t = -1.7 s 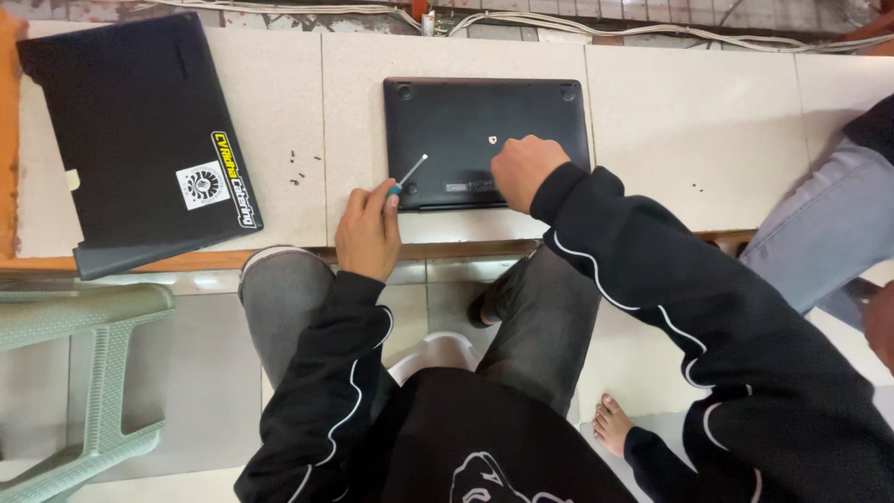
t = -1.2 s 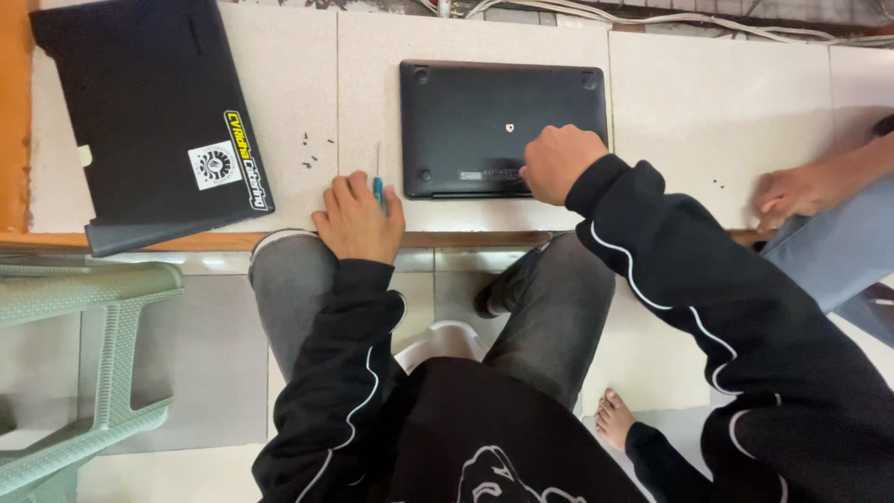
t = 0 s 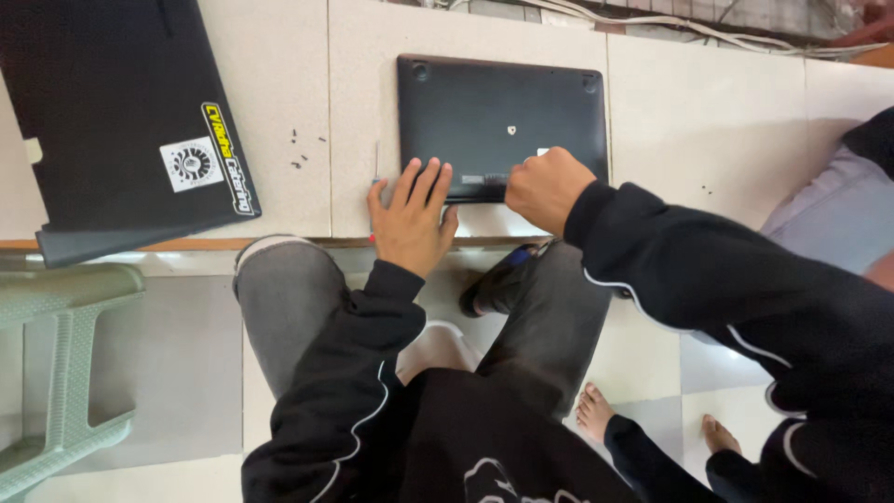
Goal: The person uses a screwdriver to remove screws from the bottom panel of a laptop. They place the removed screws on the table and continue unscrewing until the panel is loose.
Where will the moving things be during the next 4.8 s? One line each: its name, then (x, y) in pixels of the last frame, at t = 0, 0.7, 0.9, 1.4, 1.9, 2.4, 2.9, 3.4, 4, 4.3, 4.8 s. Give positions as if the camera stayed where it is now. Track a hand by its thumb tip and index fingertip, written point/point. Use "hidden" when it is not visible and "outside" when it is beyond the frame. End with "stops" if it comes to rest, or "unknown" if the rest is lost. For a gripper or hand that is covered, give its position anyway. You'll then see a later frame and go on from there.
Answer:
right hand: (525, 190)/(532, 200) (532, 181)/(557, 179) (533, 184)/(542, 191) (533, 173)/(548, 178) (539, 183)/(550, 189) (529, 178)/(555, 181) (542, 192)/(552, 193) (525, 203)/(552, 195) (524, 178)/(534, 181) (529, 182)/(541, 184) (533, 191)/(533, 180)

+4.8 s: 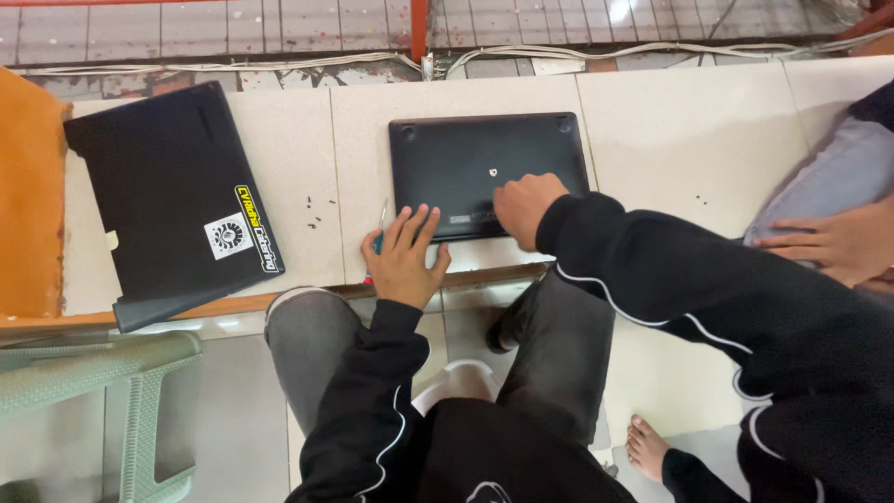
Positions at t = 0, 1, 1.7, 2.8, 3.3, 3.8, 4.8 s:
red precision screwdriver: hidden hidden hidden hidden hidden (545, 249) (564, 247)
left hand: (439, 249)/(439, 215) (433, 250)/(431, 220) (433, 252)/(430, 222) (434, 252)/(431, 222) (480, 245)/(480, 223) (483, 229)/(483, 229) (497, 229)/(505, 224)
right hand: (519, 222)/(519, 213) (492, 212)/(494, 217) (498, 219)/(496, 207) (511, 220)/(500, 197) (507, 221)/(511, 206) (537, 250)/(548, 245) (561, 244)/(571, 245)

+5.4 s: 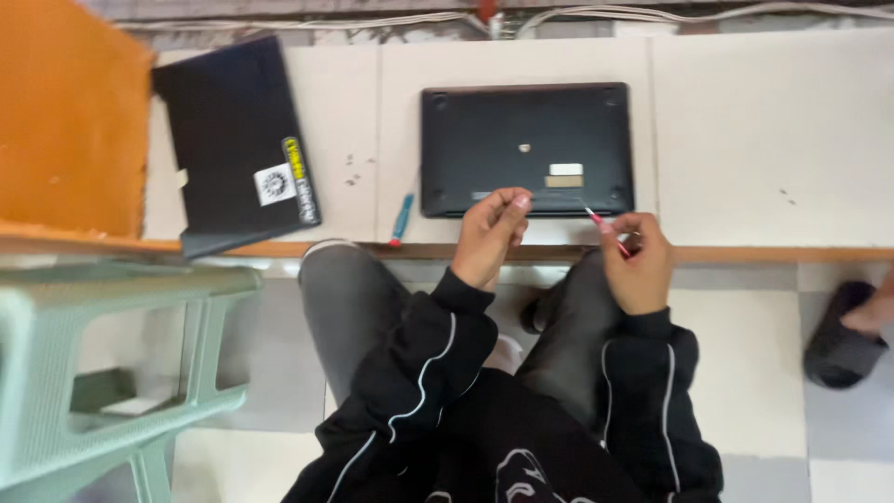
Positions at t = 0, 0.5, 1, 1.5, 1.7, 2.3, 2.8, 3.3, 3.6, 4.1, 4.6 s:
red precision screwdriver: (608, 231) (600, 232) (595, 228) (617, 219) (674, 229) (653, 216) (651, 211) (645, 209) (628, 202) hidden hidden
small black screw: (529, 198) (340, 181) (352, 172) (369, 168) (375, 167) (394, 163) stops
left hand: (524, 197)/(529, 195) (343, 186)/(339, 176) (351, 184)/(354, 174) (392, 172)/(397, 168) (393, 172)/(398, 167) (472, 211)/(467, 187) (483, 213)/(472, 190) stops
right hand: (606, 228)/(618, 229) (602, 230)/(613, 230) (598, 226)/(606, 233) (622, 223)/(621, 217) (669, 232)/(669, 223) (647, 223)/(645, 212) (649, 218)/(649, 209) (642, 217)/(643, 208) (628, 209)/(648, 206) (619, 213)/(621, 218) (633, 198)/(646, 202)

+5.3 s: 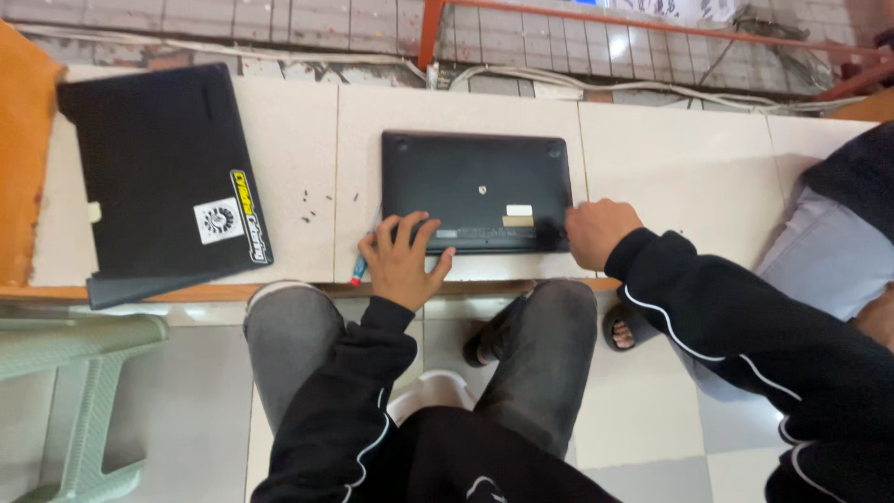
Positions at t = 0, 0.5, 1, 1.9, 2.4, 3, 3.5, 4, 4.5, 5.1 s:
red precision screwdriver: hidden hidden hidden hidden (569, 239) (572, 230) (575, 222) (549, 238) (496, 273) (517, 276)
small black screw: hidden hidden hidden hidden hidden hidden hidden hidden (485, 279) (343, 202)
left hand: (447, 252)/(438, 228) (447, 252)/(438, 228) (447, 252)/(438, 228) (448, 251)/(437, 228) (448, 253)/(437, 228) (448, 251)/(438, 228) (449, 252)/(438, 229) (448, 252)/(438, 228) (484, 288)/(480, 277) (341, 210)/(336, 206)
right hand: (575, 238)/(584, 229) (560, 256)/(584, 243) (570, 237)/(585, 231) (574, 242)/(574, 222) (571, 251)/(585, 230) (576, 240)/(584, 233) (575, 243)/(579, 228) (558, 247)/(562, 237) (490, 289)/(481, 294) (508, 292)/(499, 288)

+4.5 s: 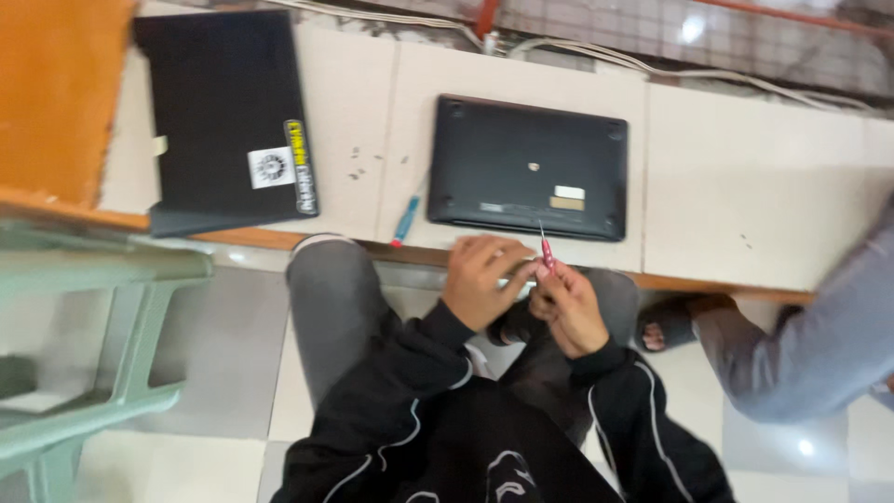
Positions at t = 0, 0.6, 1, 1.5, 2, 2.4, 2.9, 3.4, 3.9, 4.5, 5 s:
red precision screwdriver: (548, 254) (570, 261) (579, 278) (573, 285) (571, 288) (569, 286) (568, 290) (594, 288) (695, 269) (657, 258) (646, 245)
small black screw: (536, 258) (404, 161) (403, 162) (397, 142) (391, 122) (386, 106) stops
left hand: (536, 268)/(534, 255) (401, 170)/(397, 165) (408, 168)/(403, 165) (416, 157)/(412, 157) (386, 101)/(386, 103) (338, 86)/(343, 87) (358, 163)/(367, 158) (374, 160)/(376, 157) (462, 200)/(465, 185) (492, 239)/(483, 194) (493, 237)/(485, 194)
right hand: (540, 270)/(529, 274) (558, 276)/(549, 270) (564, 292)/(558, 283) (558, 297)/(552, 288) (556, 302)/(550, 296) (555, 301)/(548, 297) (554, 304)/(548, 296) (578, 300)/(572, 291) (691, 280)/(676, 268) (652, 257)/(652, 255) (654, 253)/(653, 250)

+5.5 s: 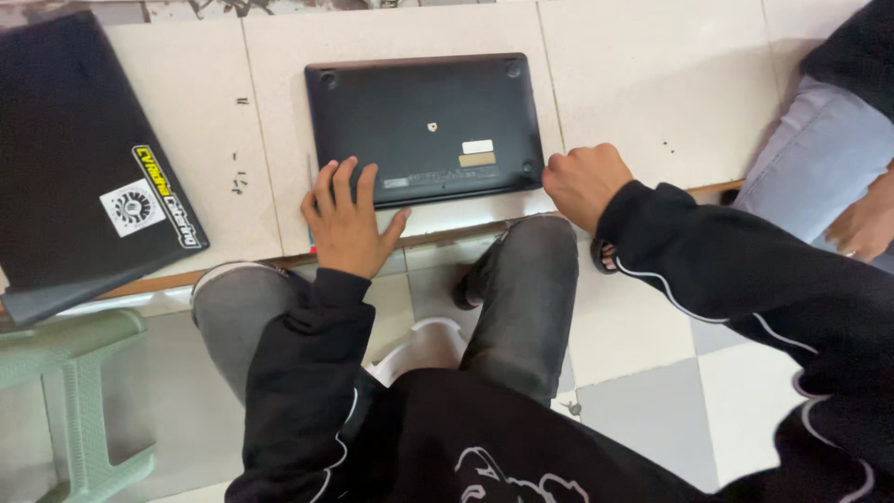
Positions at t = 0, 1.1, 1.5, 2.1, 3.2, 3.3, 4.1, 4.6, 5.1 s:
red precision screwdriver: (546, 170) (547, 170) hidden hidden (557, 181) (564, 181) (546, 184) (485, 193) (446, 213)
left hand: (401, 216)/(373, 171) (403, 216)/(373, 173) (401, 214)/(372, 171) (402, 213)/(374, 172) (403, 215)/(375, 173) (404, 214)/(375, 173) (400, 219)/(372, 173) (433, 237)/(430, 216) (416, 242)/(415, 237)
right hand: (564, 182)/(565, 185) (559, 178)/(570, 170) (556, 177)/(569, 168) (561, 177)/(573, 175) (561, 180)/(569, 166) (563, 183)/(581, 172) (542, 190)/(545, 177) (468, 213)/(461, 214) (431, 232)/(425, 231)

